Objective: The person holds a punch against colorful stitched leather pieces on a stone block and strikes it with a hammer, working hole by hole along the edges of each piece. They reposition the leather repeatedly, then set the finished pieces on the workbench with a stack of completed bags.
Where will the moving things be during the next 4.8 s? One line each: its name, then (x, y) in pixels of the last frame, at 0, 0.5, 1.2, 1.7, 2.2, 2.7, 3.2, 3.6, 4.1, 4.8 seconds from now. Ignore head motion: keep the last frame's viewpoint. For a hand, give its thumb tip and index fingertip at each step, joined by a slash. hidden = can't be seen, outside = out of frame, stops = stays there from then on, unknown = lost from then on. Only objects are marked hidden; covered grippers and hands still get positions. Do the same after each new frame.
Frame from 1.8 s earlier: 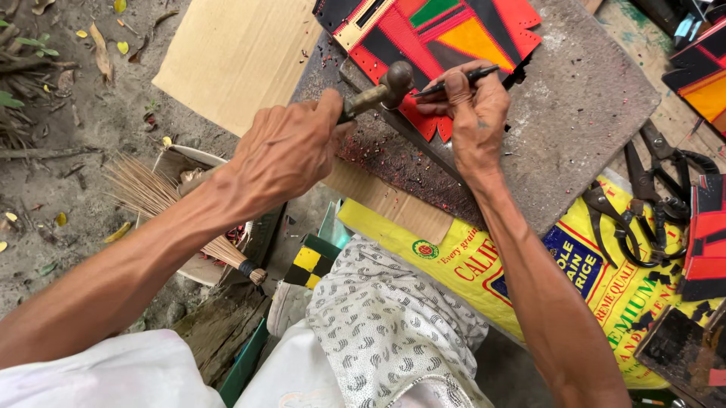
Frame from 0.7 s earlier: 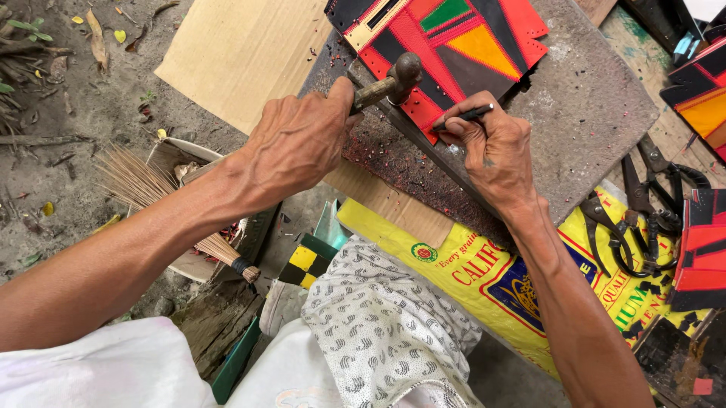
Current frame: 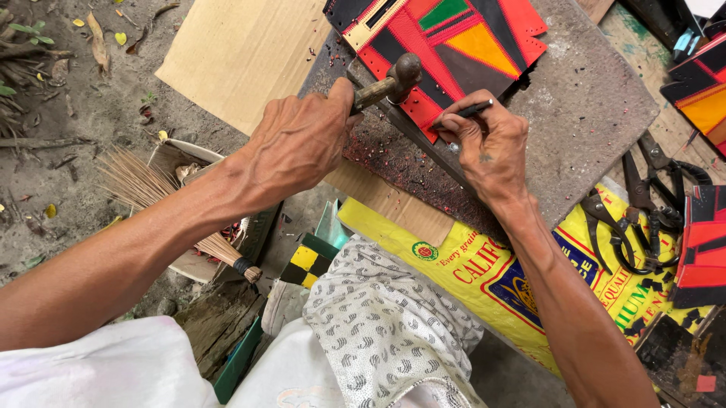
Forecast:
ball-peen hammer with wooden handle: (374, 93) (461, 84) (467, 98) (431, 115) (421, 97) (385, 105) (383, 103) (383, 104) (432, 63) (427, 54)
slim black metal hole punch: (463, 113) (454, 125) (449, 125) (440, 122) (443, 118) (453, 112) (456, 110) (454, 111) (442, 112) (437, 112)
left hand: (357, 120)/(331, 108) (432, 123)/(394, 108) (429, 136)/(391, 118) (413, 136)/(377, 124) (407, 125)/(371, 119) (370, 131)/(341, 126) (372, 128)/(341, 122) (371, 130)/(339, 124) (403, 104)/(375, 89) (397, 103)/(376, 84)
right hand: (448, 108)/(448, 117) (442, 122)/(443, 126) (434, 127)/(442, 118) (430, 125)/(441, 117) (433, 125)/(439, 111) (438, 114)/(450, 124) (447, 108)/(443, 113) (445, 111)/(442, 115) (428, 112)/(435, 116) (422, 115)/(432, 114)

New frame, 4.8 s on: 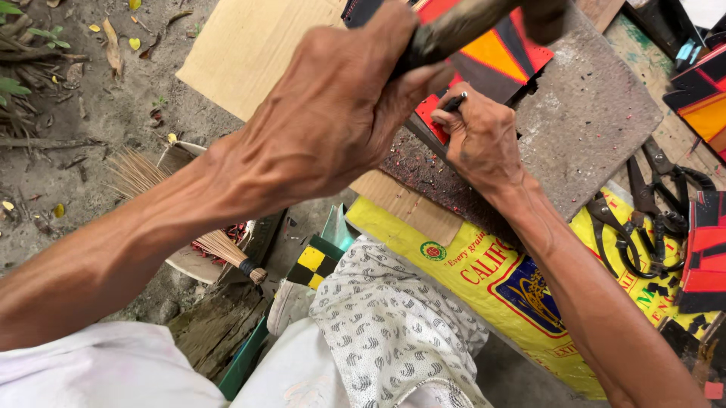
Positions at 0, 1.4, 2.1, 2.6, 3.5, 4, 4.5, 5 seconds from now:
ball-peen hammer with wooden handle: (454, 28) (387, 91) (386, 93) (402, 43) (445, 26) (414, 14) (382, 91) (335, 76)
slim black metal hole punch: (451, 104) (471, 100) (453, 103) (447, 103) (443, 105) (444, 103) (471, 96) (573, 47)
red and black patchwork leather panel with green and yellow patches: (476, 48) (476, 48) (476, 48) (476, 48) (476, 48) (476, 48) (476, 48) (460, 33)
left hand: (422, 80)/(400, 61) (375, 115)/(345, 112) (367, 123)/(341, 114) (379, 86)/(344, 75) (417, 79)/(390, 70) (436, 80)/(408, 64) (372, 116)/(343, 118) (358, 104)/(345, 107)
right hand: (437, 107)/(446, 106) (461, 92)/(458, 98) (438, 102)/(444, 105) (431, 107)/(441, 106) (427, 112)/(440, 107) (429, 109)/(441, 106) (464, 88)/(466, 98) (565, 28)/(547, 39)

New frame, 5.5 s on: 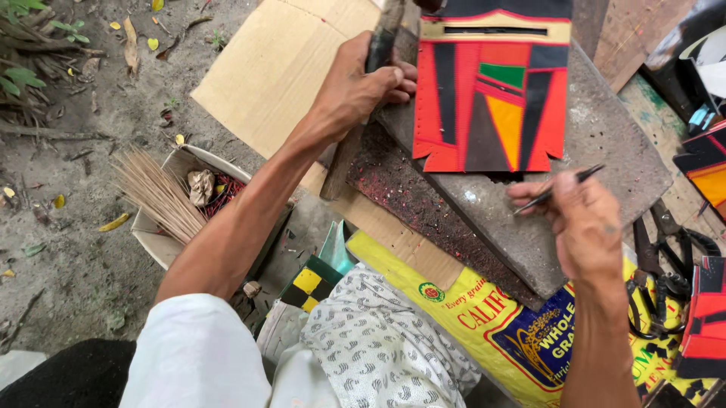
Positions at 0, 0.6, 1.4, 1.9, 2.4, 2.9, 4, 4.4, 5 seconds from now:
ball-peen hammer with wooden handle: (382, 45) (387, 32) (426, 29) (446, 36) (458, 49) (461, 58) (435, 14) (349, 68) (418, 60)
slim black metal hole punch: (558, 189) (605, 118) (559, 184) (540, 164) (553, 163) (490, 124) (449, 111) (444, 107) (445, 101)
red and black patchwork leather panel with green and yellow patches: (492, 88) (495, 86) (494, 124) (497, 124) (503, 125) (513, 108) (506, 124) stops
left hand: (398, 69)/(393, 63) (400, 55)/(397, 49) (424, 63)/(408, 60) (445, 86)/(424, 65) (446, 90)/(431, 62) (425, 110)/(427, 78) (433, 50)/(436, 10) (351, 96)/(315, 108) (403, 107)/(372, 105)
right hand: (576, 170)/(551, 178) (623, 97)/(599, 110) (555, 172)/(545, 172) (549, 155)/(533, 152) (558, 155)/(542, 159) (492, 116)/(484, 119) (436, 108)/(437, 114) (432, 104)/(431, 112) (429, 109)/(430, 110)

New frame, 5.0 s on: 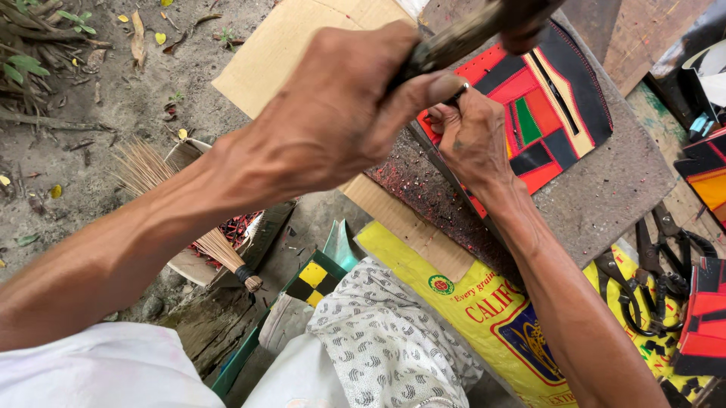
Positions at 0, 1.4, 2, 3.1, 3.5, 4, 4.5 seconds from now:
ball-peen hammer with wooden handle: (451, 43) (398, 67) (464, 33) (403, 114) (413, 116) (448, 82) (452, 85)
slim black metal hole punch: (456, 94) (457, 107) (448, 110) (483, 107) (473, 122) (488, 116) (468, 127)
left hand: (435, 88)/(400, 87) (391, 98)/(348, 95) (441, 76)/(412, 58) (391, 135)/(362, 138) (402, 139)/(377, 136) (430, 129)/(429, 100) (427, 124)/(431, 103)
right hand: (440, 101)/(441, 103) (446, 106)/(447, 113) (432, 110)/(440, 111) (475, 94)/(472, 106) (464, 118)/(462, 121) (489, 108)/(484, 110) (459, 120)/(457, 126)

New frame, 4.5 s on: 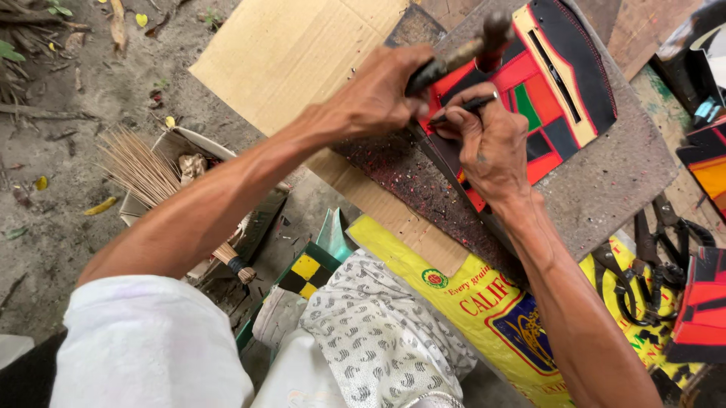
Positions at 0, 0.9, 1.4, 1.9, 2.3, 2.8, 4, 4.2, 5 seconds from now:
ball-peen hammer with wooden handle: (448, 62) (406, 47) (474, 24) (487, 19) (391, 92) (415, 104) (462, 82) (467, 81) (384, 54)
slim black metal hole punch: (465, 109) (456, 100) (452, 101) (456, 99) (458, 104) (488, 122) (489, 114) (473, 136) (468, 118)
red and black patchwork leather panel with green and yellow patches: (517, 104) (517, 102) (517, 102) (517, 102) (517, 102) (517, 102) (518, 88) stops
left hand: (422, 105)/(426, 82) (405, 93)/(353, 90) (446, 70)/(430, 42) (463, 65)/(453, 44) (375, 121)/(340, 119) (387, 126)/(368, 120) (416, 123)/(425, 91) (418, 121)/(427, 89) (370, 109)/(342, 91)
right hand: (456, 102)/(453, 108) (441, 100)/(447, 105) (436, 103)/(441, 101) (439, 103)/(440, 99) (441, 104)/(448, 109) (479, 111)/(477, 115) (483, 108)/(481, 110) (463, 130)/(466, 130) (459, 113)/(460, 119)

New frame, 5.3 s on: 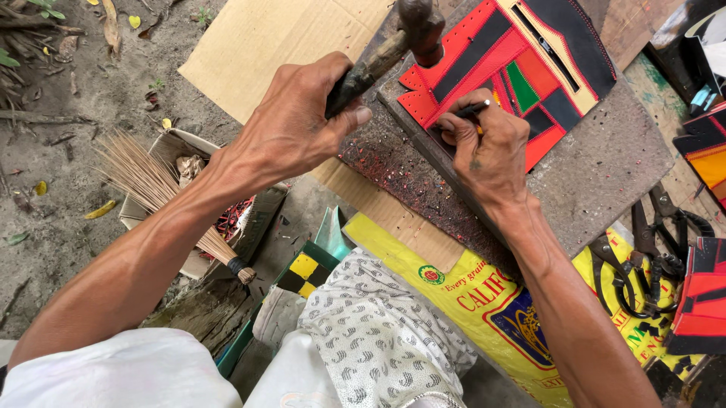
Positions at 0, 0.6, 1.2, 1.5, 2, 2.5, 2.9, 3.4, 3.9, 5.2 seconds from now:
ball-peen hammer with wooden handle: (378, 62) (470, 61) (433, 87) (434, 94) (418, 74) (390, 6) (361, 22) (378, 27) (387, 16) outside
slim black metal hole punch: (465, 112) (456, 108) (448, 105) (446, 106) (445, 103) (465, 85) (448, 70) (518, 61) (448, 104) (440, 86)
red and black patchwork leather panel with green and yellow patches: (512, 84) (512, 84) (512, 84) (512, 84) (512, 84) (506, 71) (482, 67) stops
left hand: (367, 115)/(337, 98) (443, 117)/(396, 95) (423, 121)/(384, 110) (434, 116)/(390, 97) (403, 110)/(363, 109) (420, 64)/(391, 48) (395, 62)/(368, 34) (391, 60)/(372, 38) (394, 58)/(371, 34) (360, 23)/outside
right hand: (449, 110)/(455, 117) (441, 115)/(446, 109) (433, 109)/(444, 103) (434, 108)/(445, 105) (437, 107)/(445, 101) (452, 82)/(451, 90) (437, 56)/(434, 70) (521, 49)/(513, 56) (436, 97)/(437, 100) (426, 86)/(431, 89)

